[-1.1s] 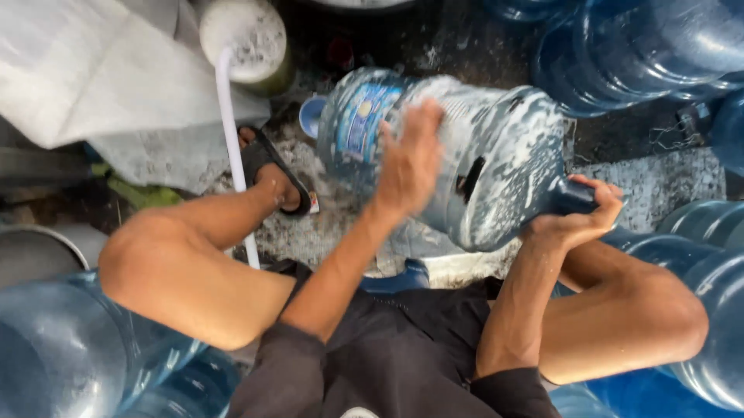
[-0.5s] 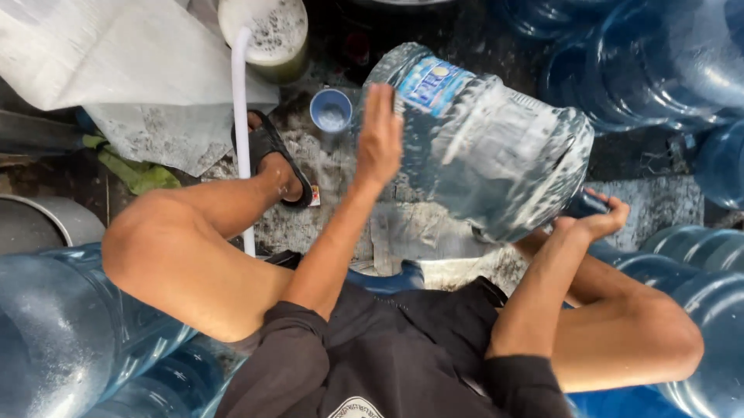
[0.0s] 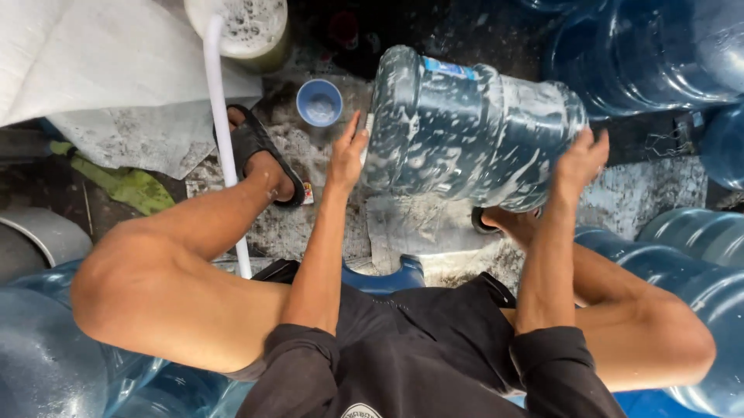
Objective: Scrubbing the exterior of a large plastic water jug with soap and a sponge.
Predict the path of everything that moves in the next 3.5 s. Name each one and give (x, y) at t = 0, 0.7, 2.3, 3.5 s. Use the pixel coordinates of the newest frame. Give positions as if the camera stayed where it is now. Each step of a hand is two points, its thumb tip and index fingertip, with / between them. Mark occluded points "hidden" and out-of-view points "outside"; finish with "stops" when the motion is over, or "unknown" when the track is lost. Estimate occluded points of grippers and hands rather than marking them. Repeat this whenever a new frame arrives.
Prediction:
large soapy water jug with label: (471, 134) (451, 125) (491, 115) (488, 113)
small blue plastic cup: (320, 102) (320, 102) (307, 61) outside
small soapy sponge: (367, 135) (380, 166) hidden hidden
left hand: (365, 135)/(360, 113) (384, 169)/(373, 156) (309, 89)/(270, 69) outside
right hand: (575, 134)/(602, 136) (413, 139)/(422, 109) (472, 120)/(499, 100) (600, 78)/(590, 69)

